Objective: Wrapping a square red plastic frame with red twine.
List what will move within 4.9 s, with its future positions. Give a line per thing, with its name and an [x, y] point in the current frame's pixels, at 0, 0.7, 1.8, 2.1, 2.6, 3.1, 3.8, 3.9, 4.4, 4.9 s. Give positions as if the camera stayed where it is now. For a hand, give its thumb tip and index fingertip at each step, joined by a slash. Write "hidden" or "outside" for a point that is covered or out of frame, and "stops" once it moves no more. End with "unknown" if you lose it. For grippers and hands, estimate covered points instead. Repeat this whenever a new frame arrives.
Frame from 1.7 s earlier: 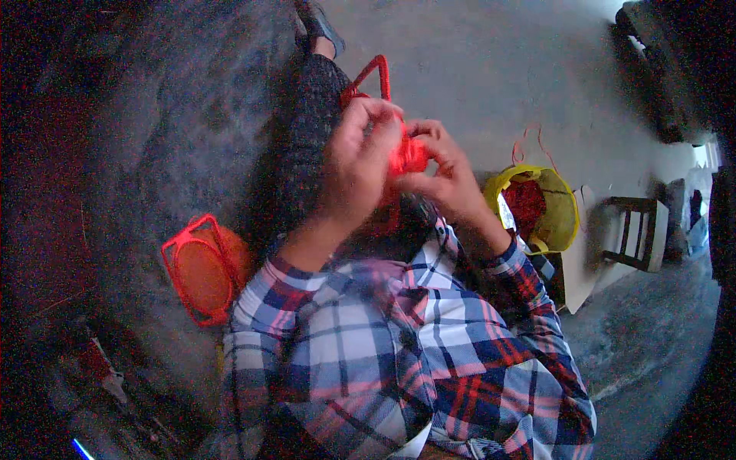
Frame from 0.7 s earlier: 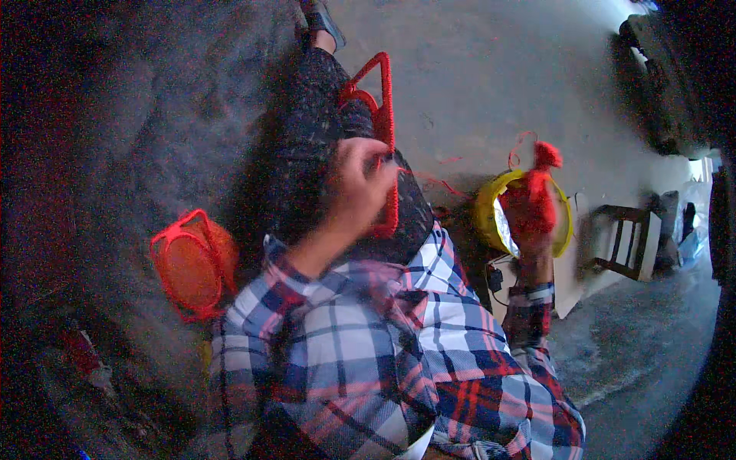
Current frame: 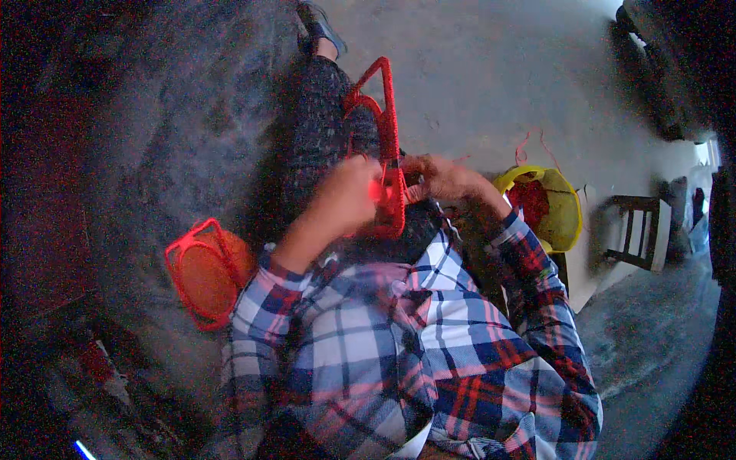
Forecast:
square red plastic frame: [384, 149] [398, 139] [387, 142] [385, 138] [375, 134] [379, 124] [383, 121] [381, 129] [388, 133] [382, 134]
bundle of red twine: [377, 190] [523, 139] [458, 164] [478, 186] [441, 176] [392, 163] [515, 146] [451, 163] [464, 183] [393, 134]
left hand: [370, 194]/[374, 178] [396, 156]/[404, 151] [392, 157]/[398, 151] [386, 156]/[386, 157] [357, 138]/[353, 140] [382, 150]/[376, 144] [379, 131]/[384, 113] [379, 142]/[389, 126] [384, 147]/[381, 143] [357, 115]/[377, 113]
right hand: [404, 205]/[389, 184] [569, 136]/[546, 112] [453, 160]/[451, 146] [476, 176]/[465, 162] [433, 193]/[429, 166] [391, 180]/[392, 135] [515, 123]/[501, 114] [442, 150]/[427, 136] [453, 167]/[450, 161] [471, 149]/[419, 132]

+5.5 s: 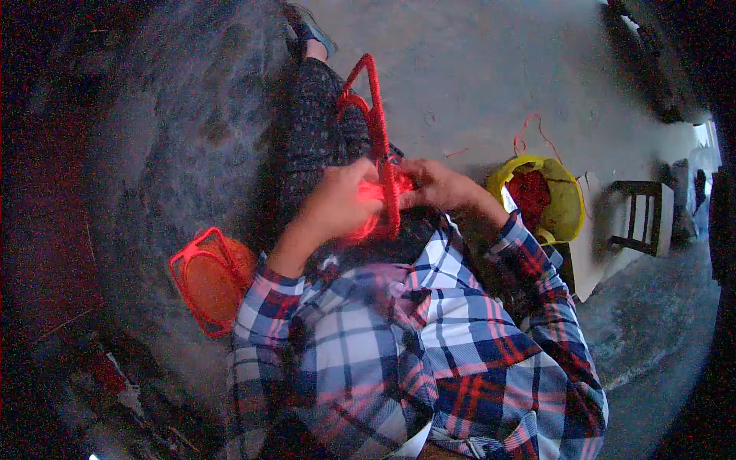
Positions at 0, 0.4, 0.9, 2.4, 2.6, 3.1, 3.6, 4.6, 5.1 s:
bundle of red twine: [374, 198] [394, 179] [397, 170] [484, 129] [592, 139] [433, 171] [601, 130] [494, 177] [427, 187]
left hand: [371, 203]/[370, 184] [377, 186]/[377, 169] [377, 182]/[380, 164] [388, 159]/[384, 127] [381, 156]/[386, 138] [385, 160]/[389, 142] [390, 160]/[395, 145] [392, 158]/[388, 144] [373, 158]/[366, 164]
right hand: [400, 203]/[384, 182] [416, 171]/[399, 172] [419, 154]/[406, 151] [528, 116]/[508, 80] [622, 140]/[611, 112] [425, 163]/[414, 152] [596, 113]/[598, 110] [518, 152]/[493, 141] [425, 193]/[419, 171]

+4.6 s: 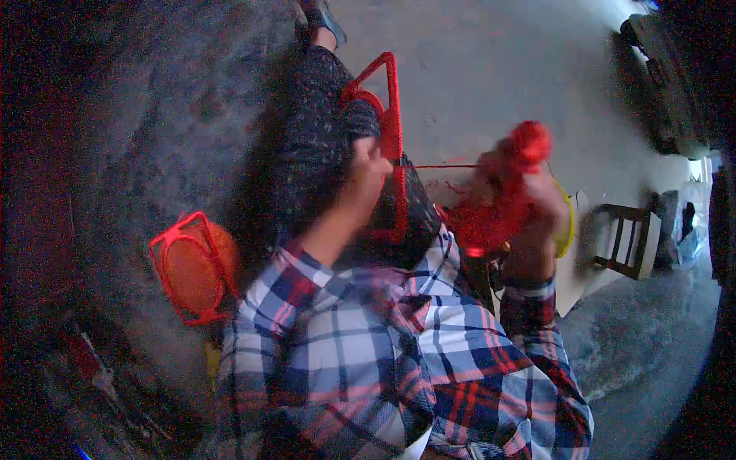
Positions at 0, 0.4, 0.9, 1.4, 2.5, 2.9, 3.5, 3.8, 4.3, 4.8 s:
square red plastic frame: [388, 149] [384, 149] [386, 131] [383, 145] [386, 144] [385, 150] [382, 158] stops
bundle of red twine: [504, 195] [425, 193] [406, 178] [581, 163] [519, 197] [402, 168] [374, 212] [374, 211] [386, 191] [391, 189]
left hand: [393, 161]/[389, 146] [373, 159]/[365, 165] [400, 169]/[399, 151] [376, 161]/[372, 131] [383, 146]/[382, 143] [397, 181]/[391, 147] [379, 212]/[375, 197] [374, 211]/[365, 197] [373, 202]/[370, 186] [374, 199]/[378, 183]
right hand: [532, 175]/[505, 158] [423, 198]/[418, 176] [396, 179]/[396, 138] [606, 155]/[597, 145] [518, 170]/[508, 163] [446, 203]/[408, 183] [409, 197]/[398, 191] [411, 172]/[412, 178] [399, 198]/[383, 179] [410, 186]/[396, 176]

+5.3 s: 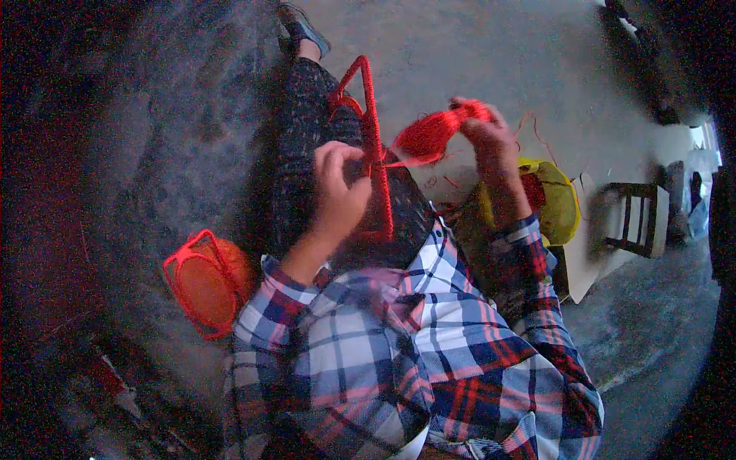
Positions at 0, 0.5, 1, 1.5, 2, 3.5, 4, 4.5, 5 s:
square red plastic frame: [370, 149] [378, 144] [381, 146] [364, 129] [369, 145] [379, 132] stops
bundle of red twine: [439, 130] [548, 151] [510, 166] [516, 211] [386, 184] [444, 158] [435, 161] [475, 162] [436, 181]
left hand: [366, 175]/[361, 154] [379, 160]/[387, 144] [380, 162]/[385, 146] [392, 149]/[383, 123] [367, 170]/[363, 173] [379, 155]/[388, 140] [382, 147]/[391, 132] [379, 142]/[386, 132] [382, 144]/[392, 146]
right hand: [464, 126]/[462, 106] [564, 143]/[546, 121] [540, 120]/[512, 109] [593, 194]/[543, 140] [380, 195]/[373, 169] [430, 145]/[427, 137] [413, 153]/[412, 146] [511, 135]/[493, 126] [429, 160]/[419, 151]

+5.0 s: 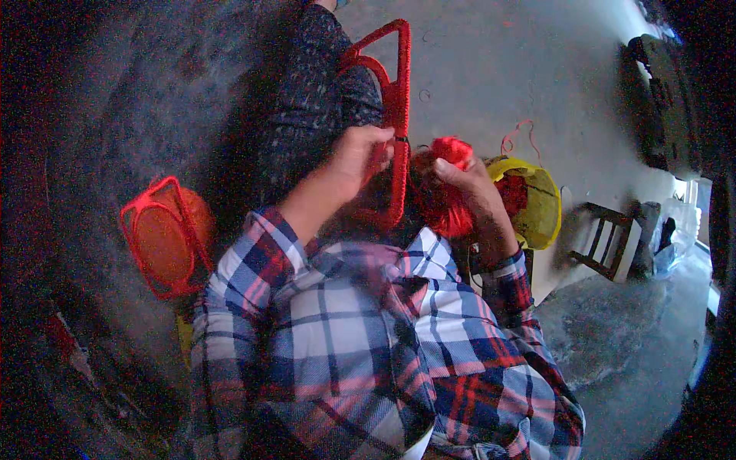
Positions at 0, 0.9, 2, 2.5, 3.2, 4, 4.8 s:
square red plastic frame: [390, 125] [395, 130] [401, 128] [403, 128] [404, 128] [398, 127] [407, 128]
bundle of red twine: [446, 187] [464, 202] [487, 178] [467, 184] [465, 186] [450, 171] [453, 167]
left hand: [393, 137]/[402, 140] [396, 144]/[401, 138] [398, 145]/[397, 141] [403, 144]/[404, 137] [401, 146]/[399, 139] [397, 143]/[395, 120] [400, 147]/[396, 132]
right hand: [444, 167]/[432, 153] [461, 179]/[460, 173] [482, 154]/[477, 145] [457, 164]/[455, 155] [455, 165]/[458, 162] [426, 165]/[438, 166] [434, 152]/[442, 141]

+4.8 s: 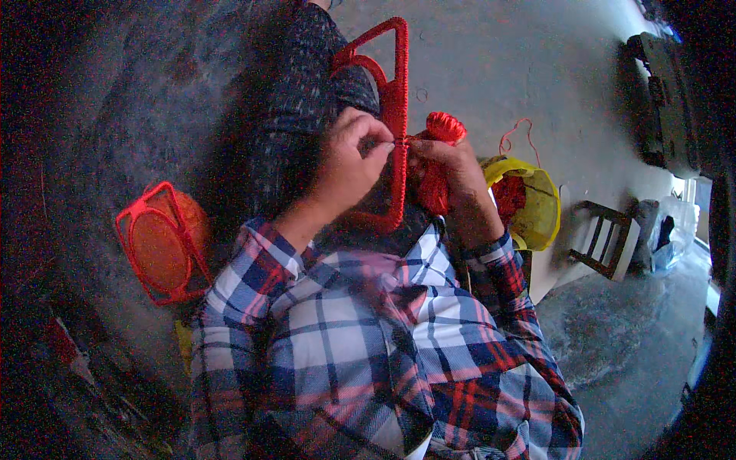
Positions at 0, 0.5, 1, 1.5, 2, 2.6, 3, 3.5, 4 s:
bundle of red twine: [438, 163] [436, 164] [436, 164] [442, 166] [448, 167] [452, 173] [468, 182] [483, 177] [383, 151]
left hand: [383, 145]/[379, 129] [390, 146]/[388, 141] [390, 146]/[388, 136] [394, 145]/[406, 125] [394, 153]/[408, 135] [394, 152]/[405, 135] [387, 149]/[396, 137] [384, 143]/[382, 130] [350, 127]/[394, 120]
right hand: [419, 148]/[426, 137] [416, 144]/[423, 136] [419, 142]/[424, 137] [426, 148]/[423, 145] [435, 145]/[437, 145] [440, 163]/[430, 151] [461, 174]/[466, 161] [495, 141]/[478, 130] [476, 142]/[417, 126]

